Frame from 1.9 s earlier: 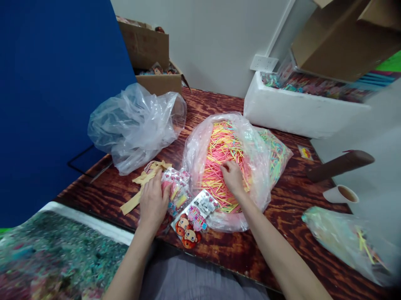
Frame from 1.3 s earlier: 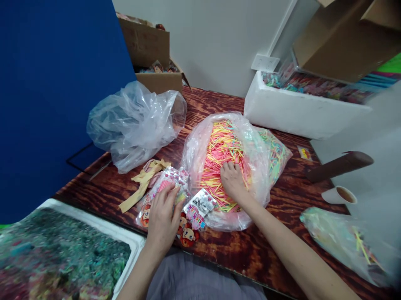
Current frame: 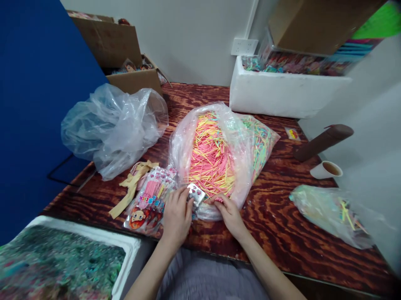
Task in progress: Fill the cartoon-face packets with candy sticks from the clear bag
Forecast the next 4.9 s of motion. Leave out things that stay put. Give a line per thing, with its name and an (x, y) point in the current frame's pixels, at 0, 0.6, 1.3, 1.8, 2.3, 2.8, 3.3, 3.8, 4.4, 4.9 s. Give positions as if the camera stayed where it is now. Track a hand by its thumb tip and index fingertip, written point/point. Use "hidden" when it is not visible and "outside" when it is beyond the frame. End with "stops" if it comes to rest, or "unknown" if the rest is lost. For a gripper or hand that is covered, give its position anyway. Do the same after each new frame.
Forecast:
cartoon-face packet: hidden (185, 201) (185, 210) (183, 226) (183, 225) (195, 226) (194, 219) (191, 219) (179, 240) (154, 194)
bunch of pink candy sticks: (218, 200) (216, 202) (215, 203) (215, 203) (215, 202) (213, 185) (205, 191) (193, 214) (181, 238) hidden
left hand: (194, 200)/(194, 187) (186, 197)/(184, 194) (180, 194)/(180, 196) (183, 197)/(182, 202) (187, 203)/(190, 203) (198, 207)/(203, 212) (193, 206)/(198, 207) (188, 209)/(194, 207) (174, 229)/(177, 229) (147, 187)/(150, 187)
right hand: (215, 200)/(211, 204) (215, 202)/(208, 204) (214, 204)/(208, 205) (214, 205)/(208, 205) (213, 204)/(208, 205) (215, 178)/(213, 179) (204, 196)/(204, 182) (200, 203)/(192, 200) (197, 205)/(190, 214) (207, 172)/(201, 168)

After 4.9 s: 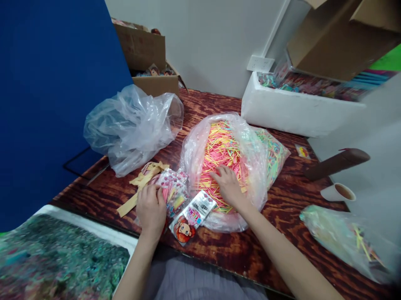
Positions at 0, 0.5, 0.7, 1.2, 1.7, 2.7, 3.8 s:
cartoon-face packet: (190, 222) (190, 222) (190, 222) (190, 222) (190, 222) (200, 210) (199, 214)
bunch of pink candy sticks: hidden hidden hidden (225, 163) (226, 200) (225, 212) (226, 214)
left hand: (161, 188)/(162, 188) (163, 188)/(158, 179) (166, 189)/(160, 176) (173, 192)/(170, 180) (208, 212)/(211, 199) (201, 205)/(196, 193) (195, 200)/(199, 197)
right hand: (219, 180)/(212, 175) (221, 182)/(217, 180) (219, 180)/(216, 181) (222, 165)/(219, 164) (225, 200)/(222, 201) (224, 212)/(219, 215) (223, 213)/(218, 214)

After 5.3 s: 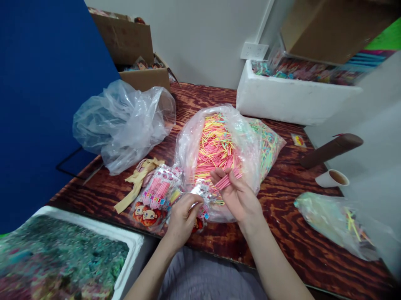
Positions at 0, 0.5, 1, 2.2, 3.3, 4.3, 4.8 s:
stack of filled cartoon-face packets: (155, 197) (155, 197) (155, 197) (159, 196) (162, 194) (150, 208) (146, 204)
bunch of pink candy sticks: (226, 180) (218, 190) (201, 204) hidden hidden hidden hidden
left hand: (200, 203)/(203, 206) (200, 204)/(202, 206) (193, 204)/(197, 204) (166, 195)/(155, 171) (171, 206)/(172, 166) (156, 199)/(153, 169) unknown
right hand: (232, 171)/(227, 172) (218, 183)/(211, 185) (212, 196)/(207, 192) (166, 208)/(172, 202) (161, 212)/(164, 202) unknown

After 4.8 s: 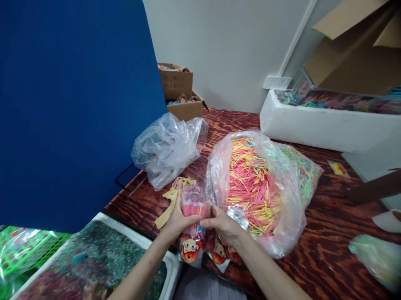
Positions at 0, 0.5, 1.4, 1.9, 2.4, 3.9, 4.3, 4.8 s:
stack of filled cartoon-face packets: (193, 223) (195, 210) (191, 214) (201, 210) (165, 244) hidden outside outside
right hand: (200, 225)/(199, 202) (197, 229)/(198, 198) (195, 215)/(189, 198) (204, 224)/(202, 189) (171, 258)/(162, 225) unknown

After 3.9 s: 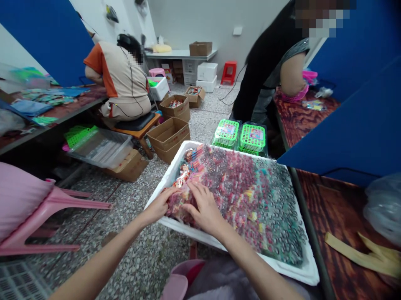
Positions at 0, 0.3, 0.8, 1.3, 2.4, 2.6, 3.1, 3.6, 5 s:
stack of filled cartoon-face packets: (182, 200) (184, 202) (198, 202) hidden hidden hidden hidden hidden hidden
left hand: (169, 204)/(182, 191) (167, 196)/(175, 181) (188, 195)/(189, 187) unknown
right hand: (185, 205)/(187, 183) (201, 210)/(202, 195) (231, 241)/(224, 232) outside unknown

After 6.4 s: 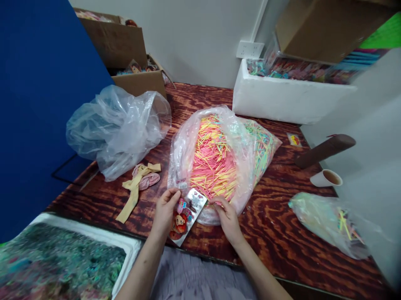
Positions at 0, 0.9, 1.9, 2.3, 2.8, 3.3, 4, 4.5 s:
cartoon-face packet: (182, 208) (182, 214) (188, 211) (176, 211) (149, 196) (151, 188) stops
bunch of pink candy sticks: (217, 203) (214, 204) (190, 203) (176, 207) (150, 195) (150, 180) stops
left hand: (181, 193)/(179, 193) (183, 198)/(187, 198) (187, 202)/(191, 198) (169, 203)/(172, 201) (146, 188)/(145, 188) (146, 175)/(138, 169) (200, 172)/(200, 164) (202, 167)/(204, 160)
right hand: (215, 204)/(210, 205) (213, 206)/(208, 206) (197, 198)/(194, 183) (198, 200)/(196, 183) (211, 196)/(206, 188) (217, 181)/(217, 186) (213, 182)/(216, 188) (211, 193)/(209, 196)

